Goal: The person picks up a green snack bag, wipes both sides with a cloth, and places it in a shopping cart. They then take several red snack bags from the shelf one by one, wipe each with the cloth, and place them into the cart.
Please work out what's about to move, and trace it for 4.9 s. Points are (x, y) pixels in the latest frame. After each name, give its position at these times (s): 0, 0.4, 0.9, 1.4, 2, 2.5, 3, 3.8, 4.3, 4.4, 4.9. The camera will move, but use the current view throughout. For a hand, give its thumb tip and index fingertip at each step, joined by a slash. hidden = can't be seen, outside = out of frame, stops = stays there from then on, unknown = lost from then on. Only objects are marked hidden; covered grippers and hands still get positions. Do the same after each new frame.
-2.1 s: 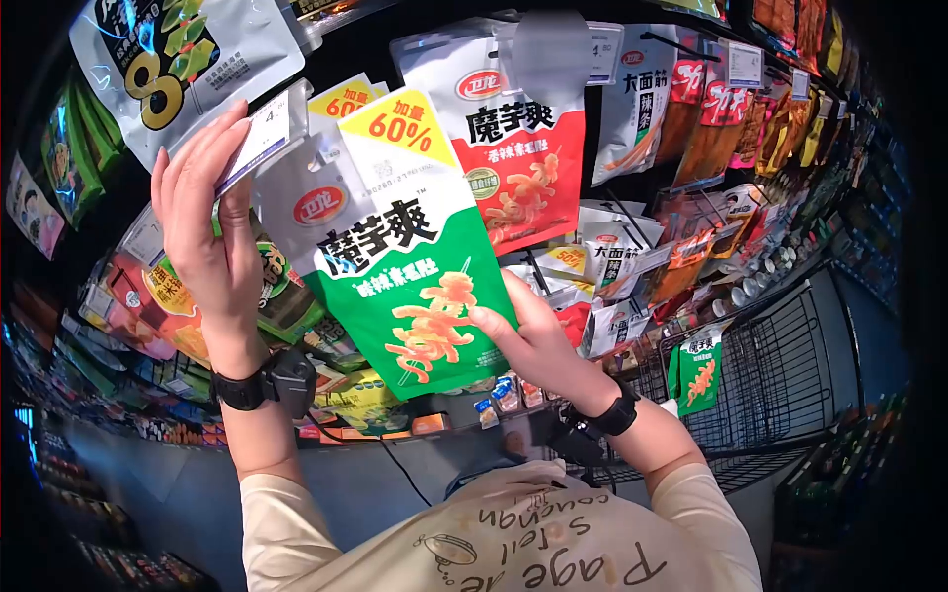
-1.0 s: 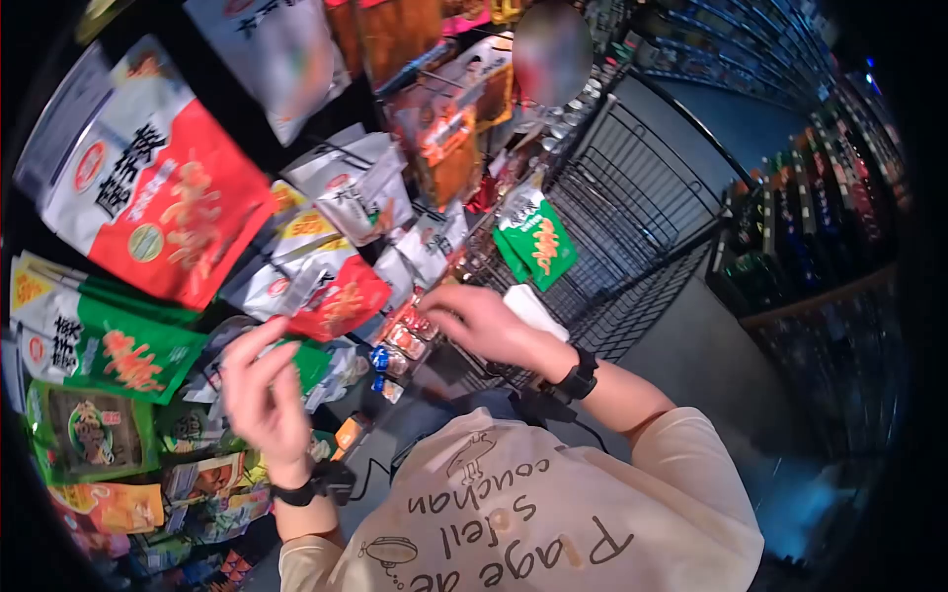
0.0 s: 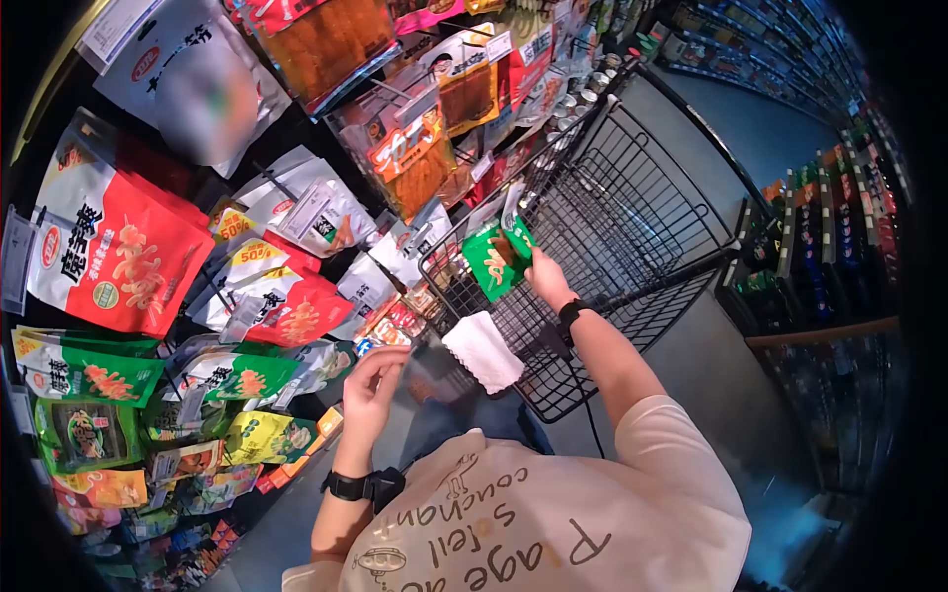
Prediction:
green and white snack bag: (515, 234) (508, 254) (393, 305) (448, 349) (456, 345) (446, 344) (432, 358) (301, 402) (258, 400) (258, 406) (197, 423)
white cloth: (483, 351) (483, 351) (477, 344) (566, 308) (433, 347) (573, 315) (493, 328) (457, 341) (463, 338) stops
left hand: (398, 366)/(405, 358) (471, 344)/(481, 310) (346, 357)/(344, 337) (402, 371)/(406, 352) (401, 350)/(409, 343) (412, 377)/(426, 359) (406, 392)/(422, 378) (279, 470)/(273, 454) (213, 470)/(211, 452) (205, 466)/(207, 447) (208, 453)/(171, 420)
right hand: (530, 268)/(534, 249) (536, 297)/(529, 271) (481, 334)/(481, 343) (589, 294)/(577, 283) (418, 378)/(413, 357) (592, 305)/(588, 286) (502, 339)/(492, 319) (471, 345)/(460, 314) (390, 378)/(395, 332) (330, 426)/(321, 386) (183, 465)/(166, 416)

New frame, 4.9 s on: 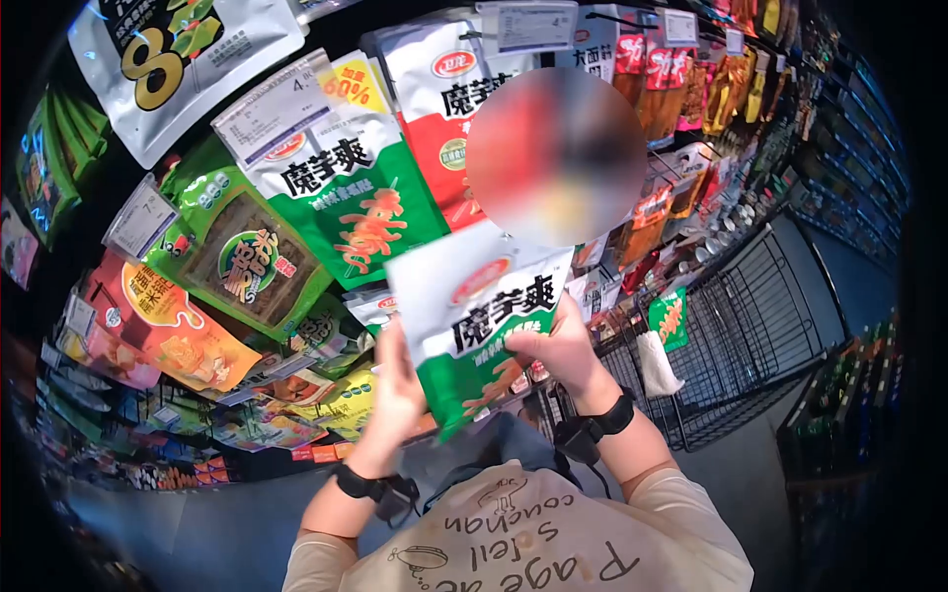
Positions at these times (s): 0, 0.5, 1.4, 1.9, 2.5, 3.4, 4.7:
green and white snack bag: (481, 323) (389, 215) (348, 191) stops
green and white snack bag: (668, 315) (668, 315) (668, 315) (668, 315) (658, 332) (664, 308) (633, 358)
white cloth: (656, 364) (656, 364) (656, 364) (656, 364) (656, 364) (656, 364) (633, 335)
left hand: (444, 365)/(409, 313) (226, 183)/(208, 138) (395, 225)/(379, 172) (464, 280)/(482, 275) (520, 312)/(531, 297) (650, 324)/(653, 302) (617, 354)/(617, 339)
right hand: (504, 342)/(500, 287) (422, 229)/(427, 182) (486, 262)/(495, 231) (709, 308)/(710, 306) (677, 297)/(689, 284) (704, 328)/(697, 322) (627, 357)/(624, 327)

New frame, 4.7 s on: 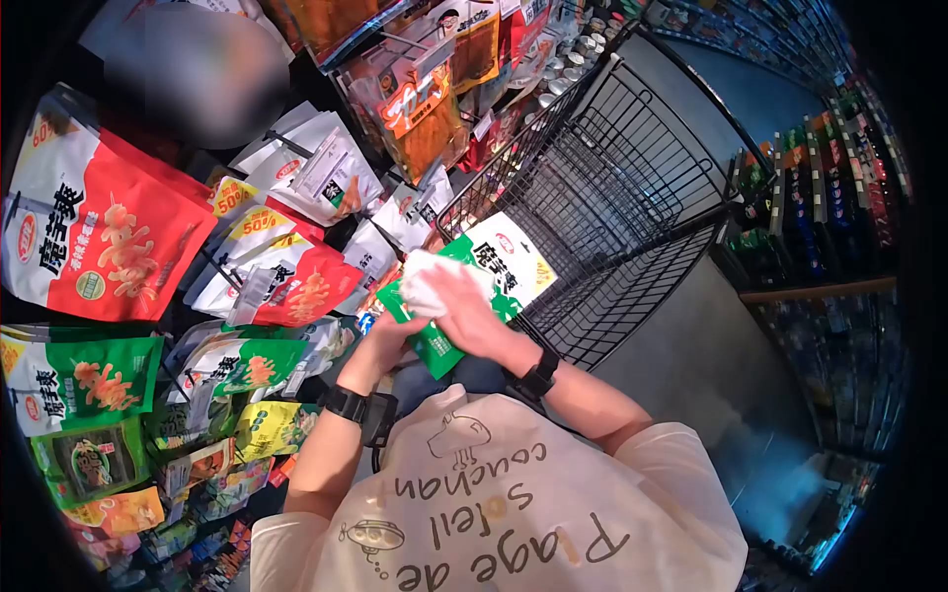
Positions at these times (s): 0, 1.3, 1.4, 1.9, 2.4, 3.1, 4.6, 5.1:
green and white snack bag: (467, 289) (438, 295) (375, 292) (332, 279) (337, 275) (313, 245) (61, 389) (61, 389)
white cloth: (437, 283) (549, 259) (526, 244) (482, 289) (479, 292) (454, 291) stops
left hand: (426, 316)/(426, 287) (378, 336)/(383, 321) (341, 339)/(332, 326) (294, 365)/(282, 353) (297, 361)/(282, 348) (281, 391)/(258, 351) (81, 431)/(56, 407) (94, 292)/(38, 287)
right hand: (438, 316)/(419, 281) (554, 266)/(552, 245) (538, 268)/(536, 242) (509, 333)/(504, 313) (502, 297)/(502, 269) (340, 347)/(332, 285) (98, 317)/(82, 280) (78, 161)/(117, 74)

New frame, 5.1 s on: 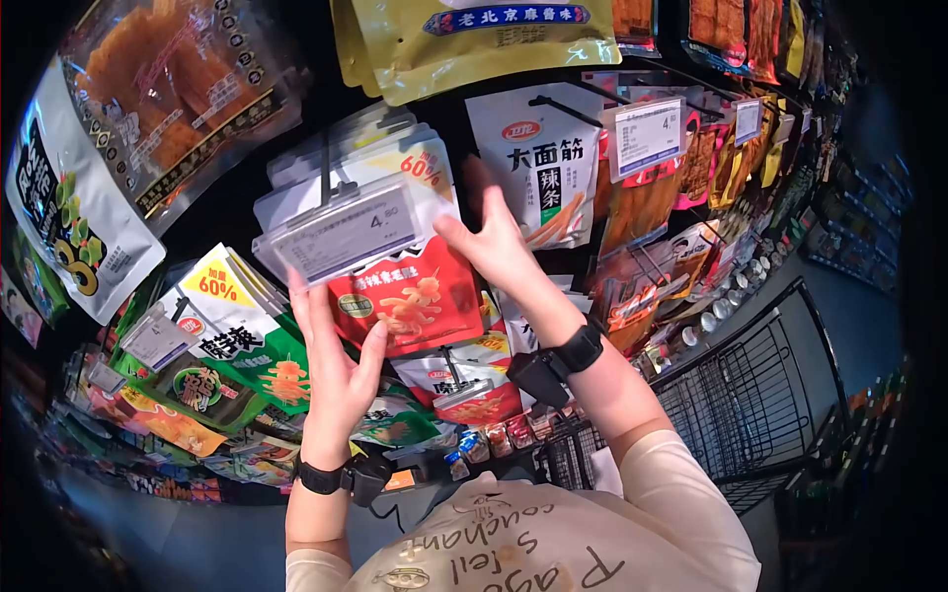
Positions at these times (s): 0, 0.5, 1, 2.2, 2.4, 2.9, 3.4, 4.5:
red and white snack bag: (388, 259) (386, 261) (381, 261) (410, 305) (413, 327) (451, 422) (731, 468) (755, 406)
stack of red and white snack bags: (378, 244) (375, 243) (372, 247) (398, 295) (401, 314) (433, 398) (698, 454) (713, 462)
left hand: (381, 327)/(317, 270) (427, 308)/(390, 240) (427, 293)/(399, 221) (323, 312)/(216, 261) (327, 327)/(206, 267) (361, 419)/(259, 322) (496, 479)/(474, 403) (591, 484)/(610, 449)
right hand: (433, 221)/(475, 163) (421, 168)/(423, 152) (403, 185)/(398, 191) (418, 216)/(416, 202) (435, 242)/(426, 217) (487, 372)/(492, 354) (809, 431)/(821, 413) (786, 407)/(782, 402)

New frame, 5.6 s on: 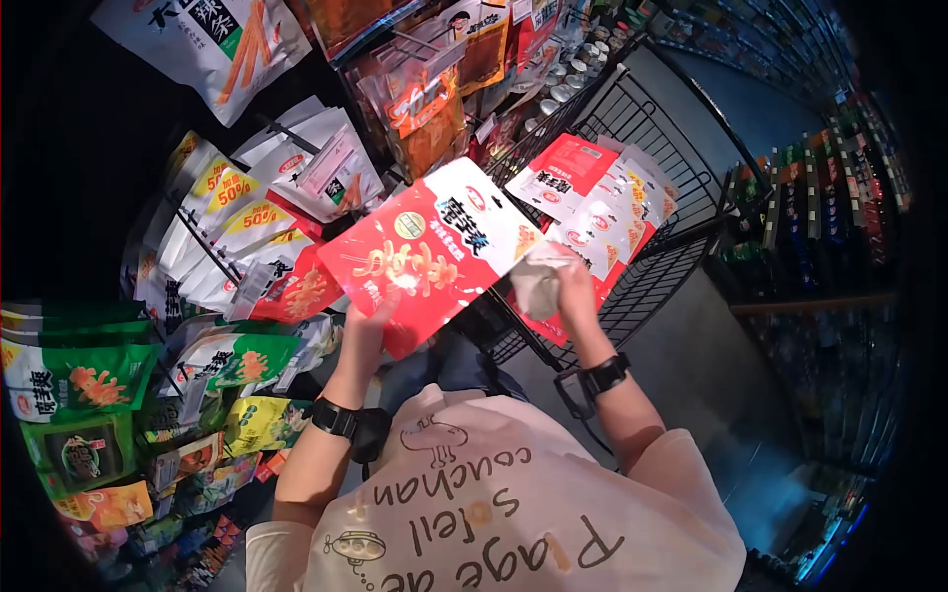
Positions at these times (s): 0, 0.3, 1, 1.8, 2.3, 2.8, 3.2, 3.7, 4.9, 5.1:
white cloth: (539, 278) (496, 266) (562, 294) (554, 257) (471, 270) (488, 272) stops
red and white snack bag: (430, 255) (452, 298) (480, 283) (424, 274) (318, 258) (287, 209) (255, 197) (125, 221) (93, 196) (91, 205)
left hand: (395, 293)/(393, 276) (421, 308)/(431, 298) (417, 303)/(420, 287) (352, 313)/(352, 304) (267, 357)/(254, 340) (246, 349)/(239, 312) (105, 380)/(49, 372) unknown
right hand: (556, 268)/(549, 247) (488, 272)/(480, 244) (575, 294)/(568, 277) (559, 265)/(551, 245) (470, 274)/(481, 232) (406, 308)/(402, 232) (353, 197)/(335, 177) (202, 201)/(197, 188) (141, 165)/(151, 151) (184, 184)/(187, 143)

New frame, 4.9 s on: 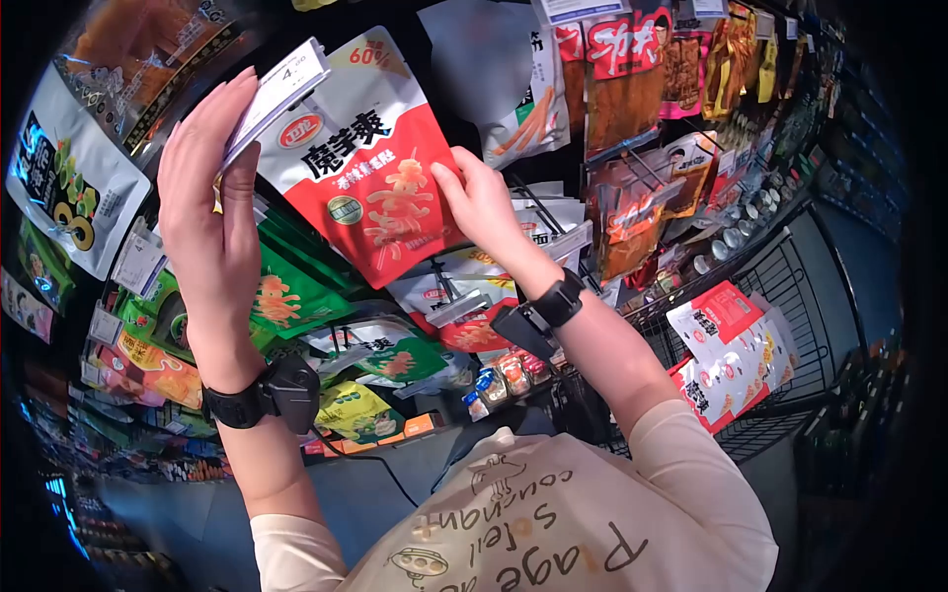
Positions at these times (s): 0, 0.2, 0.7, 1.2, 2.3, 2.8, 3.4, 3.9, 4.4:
white cloth: (641, 377) (641, 377) (641, 377) (641, 377) (634, 401) (674, 368) (602, 408) (723, 407) (636, 380)
red and white snack bag: (715, 321) (715, 321) (720, 318) (727, 305) (583, 359) (595, 380) (619, 389) (657, 365) (626, 391)
left hand: (249, 139)/(256, 80) (277, 193)/(268, 112) (552, 359)/(563, 356) (555, 366)/(566, 354) (541, 398)/(538, 377) (558, 399)/(560, 383) (583, 402)/(595, 387) (595, 382)/(615, 364) (587, 418)/(599, 410)
right hand: (436, 170)/(442, 163) (475, 208)/(488, 180) (718, 341)/(738, 340) (740, 311)/(731, 316) (631, 370)/(655, 353) (673, 356)/(671, 345) (587, 435)/(580, 399) (739, 410)/(738, 397) (612, 397)/(624, 369)

